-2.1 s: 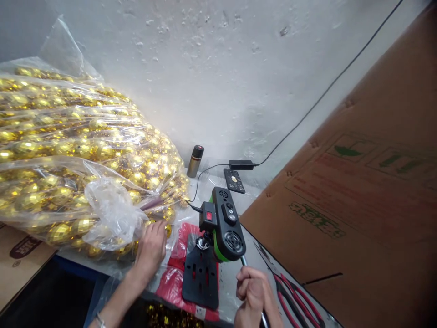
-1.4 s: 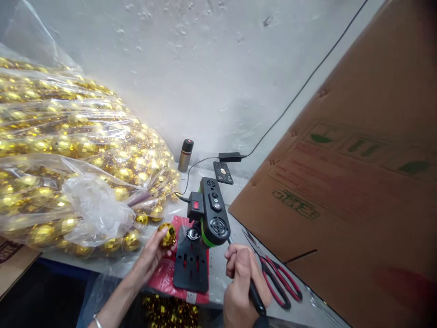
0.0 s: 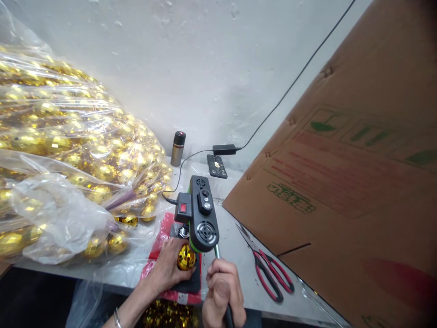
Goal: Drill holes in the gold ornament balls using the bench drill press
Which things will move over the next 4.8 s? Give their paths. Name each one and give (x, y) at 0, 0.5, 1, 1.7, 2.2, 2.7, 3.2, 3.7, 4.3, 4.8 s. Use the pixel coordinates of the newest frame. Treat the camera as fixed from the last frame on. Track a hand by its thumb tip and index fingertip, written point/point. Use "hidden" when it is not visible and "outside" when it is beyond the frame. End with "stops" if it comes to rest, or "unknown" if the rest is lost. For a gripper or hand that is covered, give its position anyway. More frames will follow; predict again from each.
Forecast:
drill press lever handle: (223, 285) (222, 284) (222, 282) (216, 281) (237, 289) (228, 292) (229, 297) (229, 294) (228, 294) (223, 286)
gold ornament ball: (186, 257) (185, 257) (183, 259) (178, 261) (177, 270) outside outside hidden hidden hidden
gold ornament ball: (147, 212) (147, 212) (147, 212) (147, 212) (147, 212) (148, 212) (164, 233) (178, 249) (185, 256) (186, 257)
left hand: (187, 267)/(188, 249) (188, 268)/(189, 251) (189, 268)/(188, 250) (188, 268)/(190, 246) (190, 274)/(189, 247) (147, 215)/(148, 210) (165, 230)/(163, 217) (182, 252)/(176, 235) (189, 263)/(187, 245) (188, 266)/(188, 249)
right hand: (221, 279)/(207, 293) (222, 278)/(206, 294) (220, 279)/(206, 292) (215, 280)/(201, 291) (227, 257)/(213, 277) (222, 266)/(208, 285) (224, 267)/(207, 285) (222, 270)/(206, 286) (222, 271)/(206, 286) (218, 280)/(205, 292)

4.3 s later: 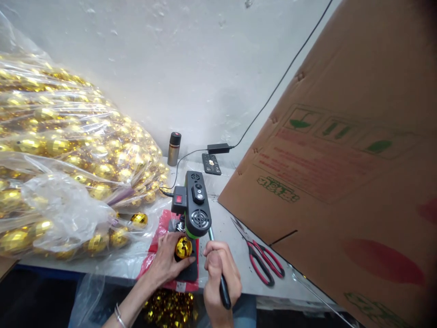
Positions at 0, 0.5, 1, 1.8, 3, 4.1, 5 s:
drill press lever handle: (219, 270) (216, 267) (215, 267) (207, 268) (221, 268) stops
gold ornament ball: (139, 220) (139, 220) (139, 220) (139, 220) (151, 217) (184, 252) (178, 246)
left hand: (187, 255)/(185, 238) (186, 258)/(186, 243) (187, 258)/(186, 243) (187, 260)/(187, 239) (158, 216)/(157, 208) (185, 261)/(185, 239) (178, 257)/(178, 235)
right hand: (214, 251)/(201, 265) (212, 261)/(200, 273) (212, 262)/(199, 273) (205, 263)/(194, 271) (218, 244)/(204, 261) (220, 239)/(206, 260) (218, 242)/(204, 261)

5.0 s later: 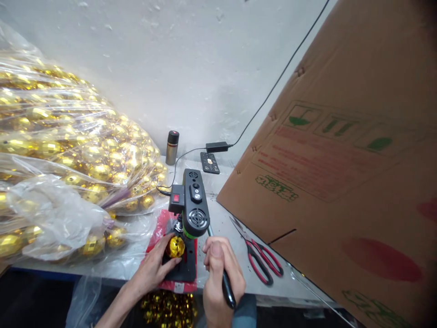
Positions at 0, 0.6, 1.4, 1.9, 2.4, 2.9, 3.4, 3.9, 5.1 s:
drill press lever handle: (222, 270) (221, 269) (220, 269) (221, 269) (214, 268) (213, 267) (212, 267) (213, 265) (217, 270)
gold ornament ball: (176, 247) (173, 241) (179, 250) (182, 249) (181, 248) (180, 248) (179, 247) (178, 247) (155, 314)
left hand: (177, 257)/(176, 235) (174, 248)/(173, 230) (178, 259)/(180, 238) (184, 258)/(185, 242) (184, 259)/(186, 242) (184, 260)/(186, 242) (184, 261)/(187, 239) (185, 261)/(188, 239) (147, 213)/(150, 203)
right hand: (215, 243)/(202, 263) (216, 244)/(202, 263) (216, 245)/(201, 262) (214, 249)/(200, 266) (211, 262)/(199, 276) (210, 261)/(198, 274) (211, 260)/(198, 273) (212, 262)/(197, 272) (213, 247)/(201, 269)

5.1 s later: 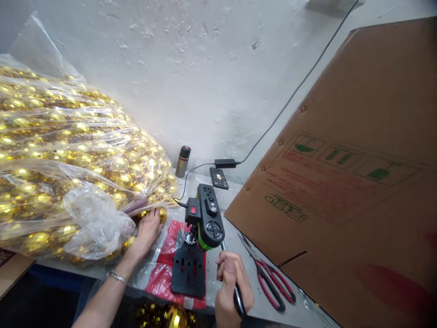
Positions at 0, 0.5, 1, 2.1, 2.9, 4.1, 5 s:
drill press lever handle: (233, 281) (236, 282) (237, 280) (228, 281) (227, 281) (242, 271) (232, 282)
gold ornament ball: (160, 215) (169, 229) (188, 255) (193, 259) (192, 260) (190, 267) hidden
left hand: (158, 222)/(161, 212) (170, 221)/(169, 222) (187, 262)/(181, 244) (190, 274)/(191, 251) (189, 275)/(191, 252) (188, 283)/(192, 256) (158, 221)/(157, 207)
right hand: (229, 258)/(217, 279) (231, 256)/(216, 273) (232, 256)/(217, 273) (226, 269)/(213, 284) (222, 274)/(210, 283) (231, 250)/(222, 265) (228, 259)/(215, 271)

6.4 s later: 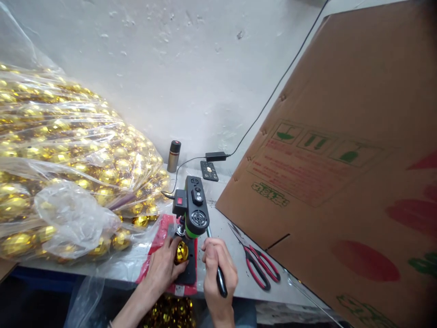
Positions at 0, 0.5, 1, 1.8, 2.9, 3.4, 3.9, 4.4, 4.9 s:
drill press lever handle: (217, 265) (215, 264) (215, 266) (212, 264) (225, 257) (217, 263) stops
gold ornament ball: (140, 220) (140, 220) (140, 220) (140, 220) (140, 220) (139, 218) (146, 220) (157, 240) (177, 251)
left hand: (181, 260)/(182, 242) (186, 261)/(185, 246) (185, 261)/(185, 245) (186, 262)/(186, 242) (185, 272)/(184, 246) (140, 218)/(142, 216) (152, 223)/(150, 218) (155, 231)/(160, 225) (180, 254)/(176, 238)
right hand: (211, 246)/(201, 259) (212, 252)/(201, 268) (209, 257)/(199, 268) (208, 257)/(198, 267) (215, 240)/(205, 255) (211, 241)/(200, 255) (211, 242)/(199, 257) (211, 243)/(198, 254) (209, 246)/(199, 255)

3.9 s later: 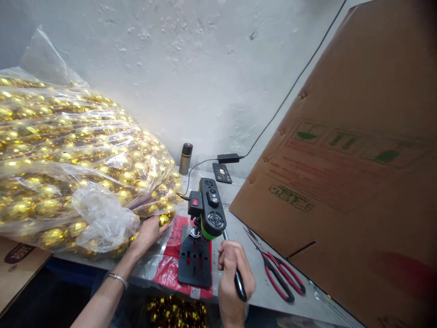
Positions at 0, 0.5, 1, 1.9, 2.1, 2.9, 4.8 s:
gold ornament ball: (161, 220) (174, 241) (193, 253) (198, 253) (198, 253) (197, 254) hidden
left hand: (166, 225)/(164, 219) (171, 232)/(174, 227) (195, 257)/(190, 241) (198, 265)/(199, 245) (198, 265)/(199, 245) (199, 265)/(199, 245) (175, 206)/(172, 208)
right hand: (229, 245)/(217, 260) (229, 246)/(216, 257) (227, 249)/(216, 258) (227, 259)/(216, 268) (228, 258)/(216, 268) (228, 259)/(216, 271) (227, 250)/(219, 266)

